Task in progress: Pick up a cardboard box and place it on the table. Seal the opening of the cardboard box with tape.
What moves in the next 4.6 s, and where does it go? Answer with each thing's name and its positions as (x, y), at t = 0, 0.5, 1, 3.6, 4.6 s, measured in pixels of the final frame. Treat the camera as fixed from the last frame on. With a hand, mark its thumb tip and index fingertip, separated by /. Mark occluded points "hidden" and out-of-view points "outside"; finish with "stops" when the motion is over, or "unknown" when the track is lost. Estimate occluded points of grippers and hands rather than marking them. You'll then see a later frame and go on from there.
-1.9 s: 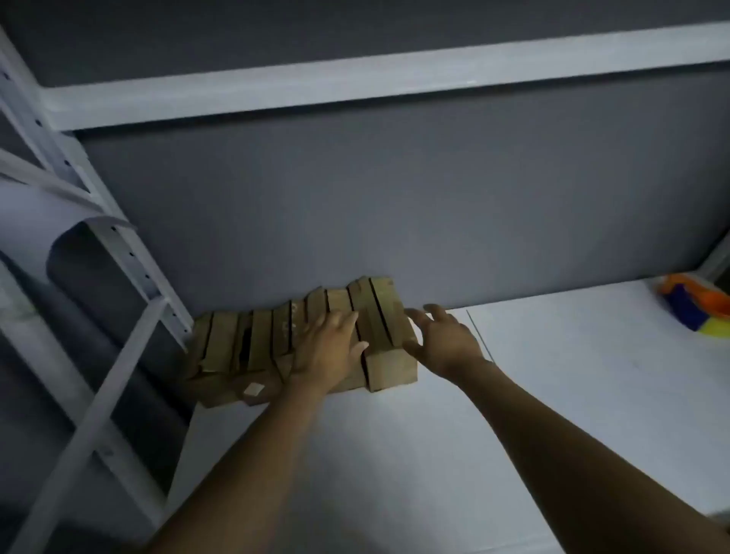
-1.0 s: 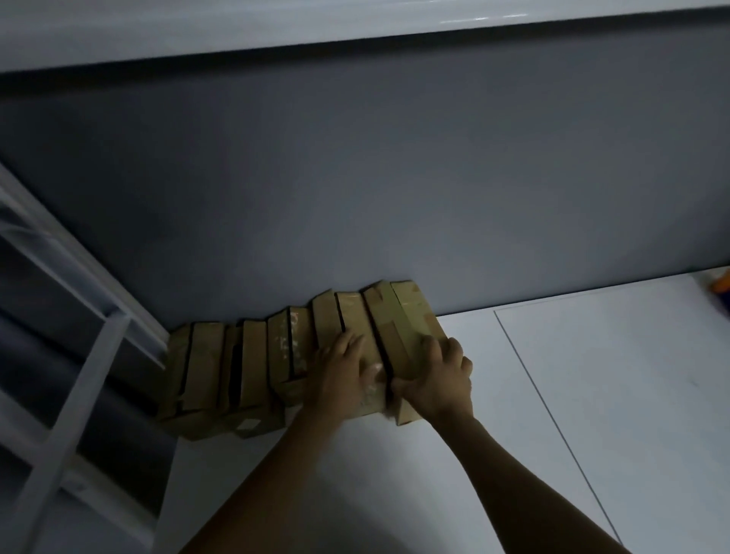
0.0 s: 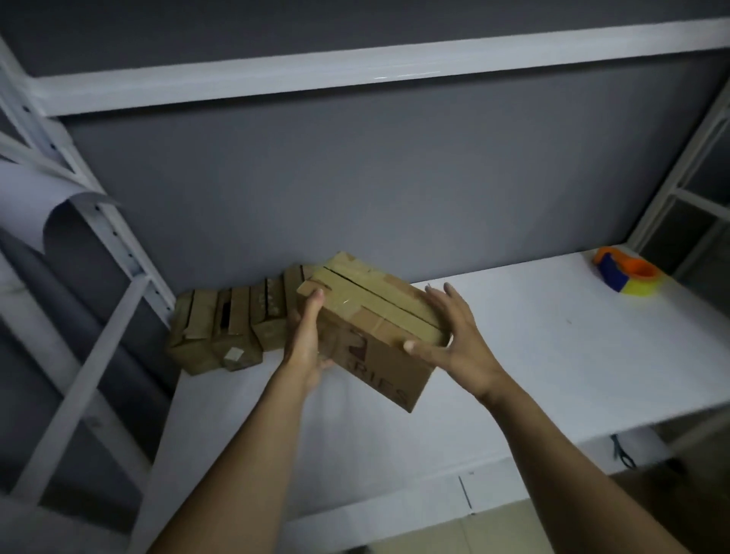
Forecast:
brown cardboard box: (372, 329) (517, 361) (633, 309) (606, 284) (603, 278)
blue and orange tape dispenser with yellow roll: (626, 272) (626, 272) (626, 272) (626, 272) (629, 256)
left hand: (322, 287)/(313, 299) (486, 315)/(475, 314) (605, 267)/(559, 260) (595, 273)/(564, 271) (633, 267)/(585, 262)
right hand: (402, 346)/(420, 289) (541, 332)/(527, 318) (657, 291)/(651, 287) (631, 269)/(609, 264) (652, 256)/(642, 258)

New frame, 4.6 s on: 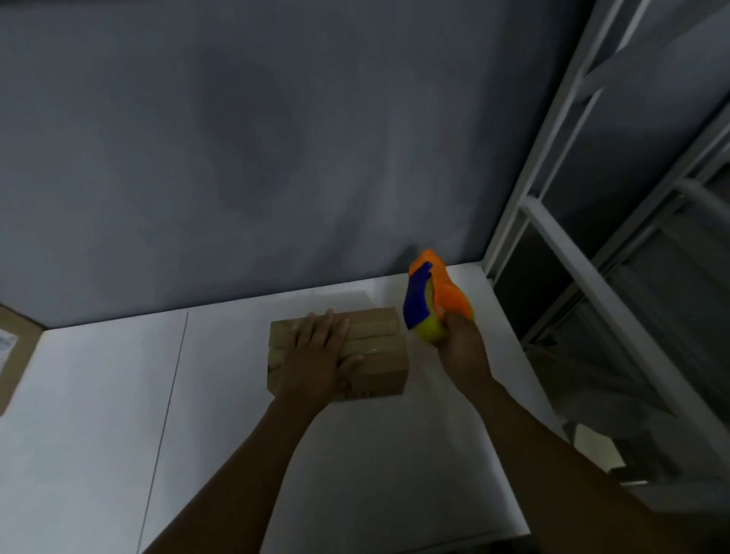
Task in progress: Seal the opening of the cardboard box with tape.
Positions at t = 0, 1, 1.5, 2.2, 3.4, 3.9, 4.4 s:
brown cardboard box: (342, 354) (337, 372) stops
blue and orange tape dispenser with yellow roll: (436, 299) (346, 310) (361, 311) (363, 300) (353, 317) (350, 304) (363, 285)
left hand: (362, 354)/(343, 319) (214, 282)/(270, 274) (288, 288)/(302, 274) (286, 293)/(285, 290) (268, 311)/(268, 308) (302, 312)/(298, 277) (304, 297)/(308, 269)
right hand: (434, 318)/(431, 314) (397, 303)/(364, 266) (432, 283)/(354, 292) (385, 321)/(366, 290) (379, 352)/(369, 297) (380, 313)/(374, 275) (397, 270)/(398, 261)

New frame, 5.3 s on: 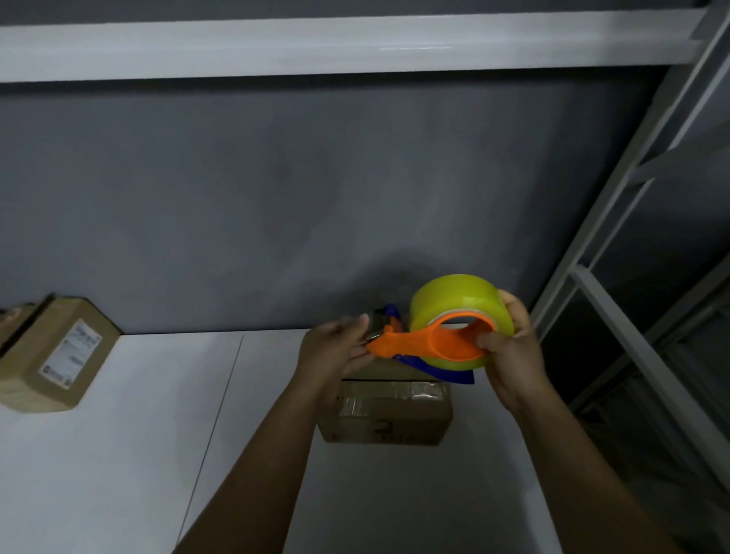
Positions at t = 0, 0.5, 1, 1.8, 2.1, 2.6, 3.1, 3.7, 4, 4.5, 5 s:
blue and orange tape dispenser with yellow roll: (445, 329) (407, 357) (388, 354) (379, 352) (383, 362) (411, 361) (412, 359) (415, 365) (422, 356) (419, 339) (389, 357)
left hand: (367, 317)/(367, 324) (333, 340)/(330, 351) (317, 350)/(325, 355) (303, 341)/(312, 346) (305, 340)/(314, 346) (311, 339)/(321, 347) (321, 318)/(335, 327) (330, 325)/(338, 327) (316, 340)/(319, 337) (315, 346)/(308, 346) (304, 373)/(306, 373)
right hand: (470, 341)/(479, 294) (415, 359)/(434, 322) (383, 352)/(404, 314) (382, 354)/(400, 315) (391, 385)/(401, 323) (431, 368)/(435, 327) (428, 374)/(438, 333) (439, 366)/(429, 354) (449, 375)/(438, 335) (449, 359)/(440, 312) (411, 360)/(408, 330)

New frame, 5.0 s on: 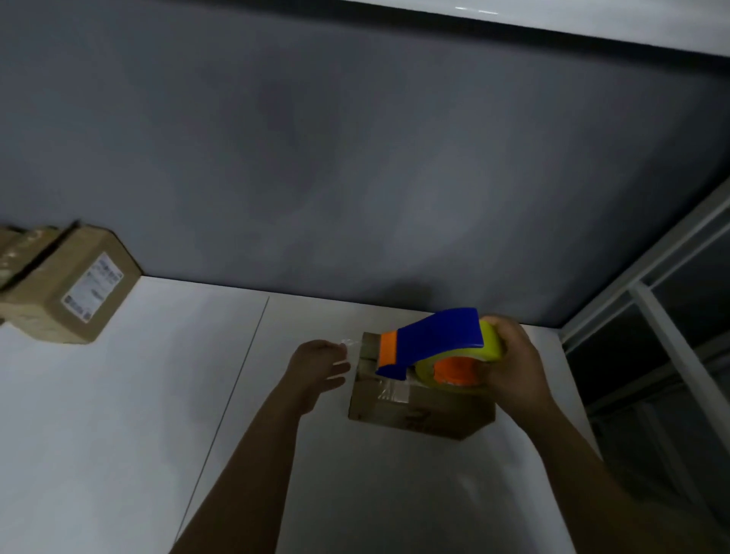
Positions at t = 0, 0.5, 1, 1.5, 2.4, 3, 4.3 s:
blue and orange tape dispenser with yellow roll: (445, 347) (434, 346) (431, 349) (431, 347) (453, 349) (445, 353) (460, 366)
left hand: (345, 348)/(346, 348) (341, 355)/(345, 362) (352, 358)/(356, 380) (363, 371)/(366, 347) (389, 403)/(378, 326) (396, 410)/(386, 332) (399, 409)/(401, 337)
right hand: (467, 354)/(472, 323) (456, 347)/(460, 322) (448, 357)/(461, 326) (450, 357)/(459, 314) (470, 366)/(476, 327) (444, 365)/(461, 313) (475, 335)/(475, 346)

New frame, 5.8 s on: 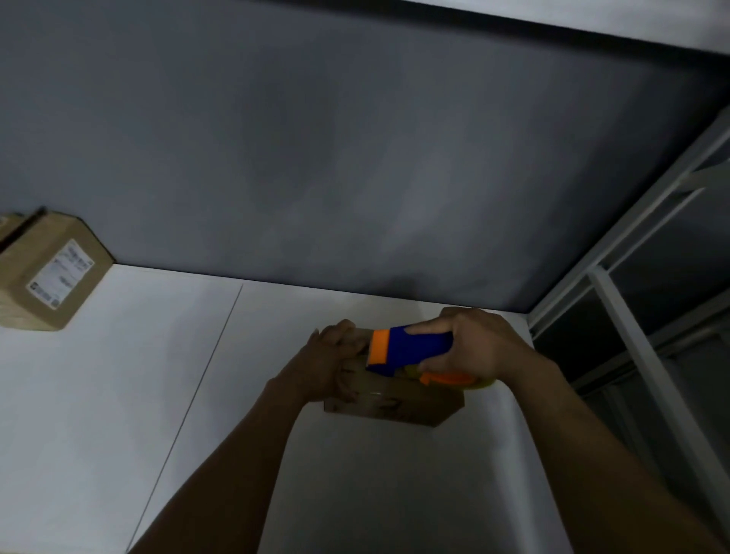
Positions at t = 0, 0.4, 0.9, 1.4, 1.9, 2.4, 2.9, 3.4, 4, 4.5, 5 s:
brown cardboard box: (391, 386) (385, 381) (369, 377) (361, 372) (370, 371) (373, 372) (378, 368) (378, 369) (375, 369) (338, 367) (340, 366)
blue and orange tape dispenser with yellow roll: (429, 354) (445, 351) (435, 345) (450, 349) (456, 355) (458, 355) (463, 358) (464, 359) (464, 365) (424, 361) (466, 372)
left hand: (357, 396)/(365, 328) (352, 398)/(359, 328) (333, 395)/(338, 324) (322, 393)/(336, 325) (327, 388)/(343, 319) (326, 384)/(347, 318) (408, 397)/(401, 333) (398, 372)/(388, 350) (409, 382)/(395, 347) (369, 382)/(369, 338) (369, 383)/(370, 332)
right hand: (416, 362)/(402, 321) (431, 353)/(417, 314) (423, 350)/(407, 312) (441, 352)/(426, 314) (444, 359)/(431, 322) (445, 359)/(431, 323) (451, 365)/(439, 328) (452, 365)/(438, 328) (451, 370)/(441, 334) (413, 370)/(403, 331) (458, 379)/(448, 340)

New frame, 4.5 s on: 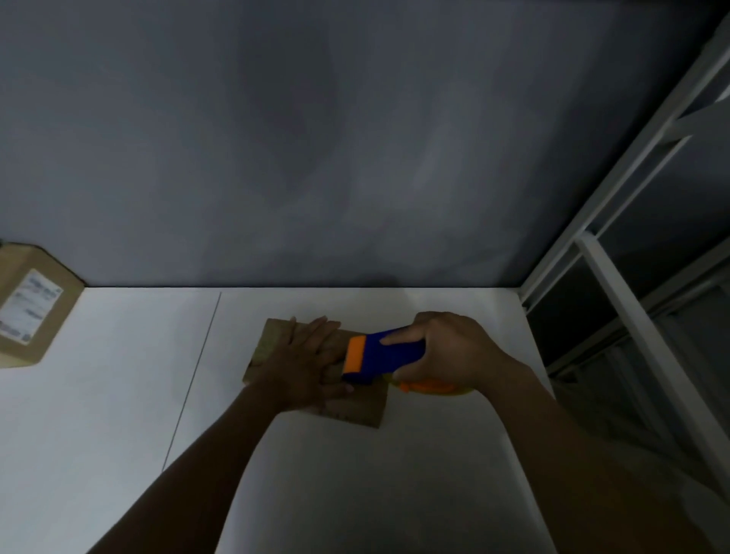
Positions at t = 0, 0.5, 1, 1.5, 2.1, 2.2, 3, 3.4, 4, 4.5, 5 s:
brown cardboard box: (318, 372) (320, 372) (321, 371) (302, 365) (292, 364) stops
blue and orange tape dispenser with yellow roll: (403, 360) (447, 366) (450, 377) (427, 385) (436, 388) (433, 390) (408, 387) (395, 381) (389, 387) (495, 411) (436, 348)
left hand: (351, 385)/(350, 336) (351, 386)/(350, 331) (349, 385)/(357, 335) (364, 363)/(368, 336) (349, 359)/(354, 335) stops
right hand: (392, 371)/(379, 330) (440, 375)/(427, 334) (445, 392)/(434, 346) (419, 403)/(413, 355) (429, 407)/(425, 357) (426, 408)/(421, 358) (402, 407)/(400, 360) (402, 433)/(392, 383) (394, 433)/(383, 386) (436, 402)/(430, 394) (427, 366)/(450, 329)

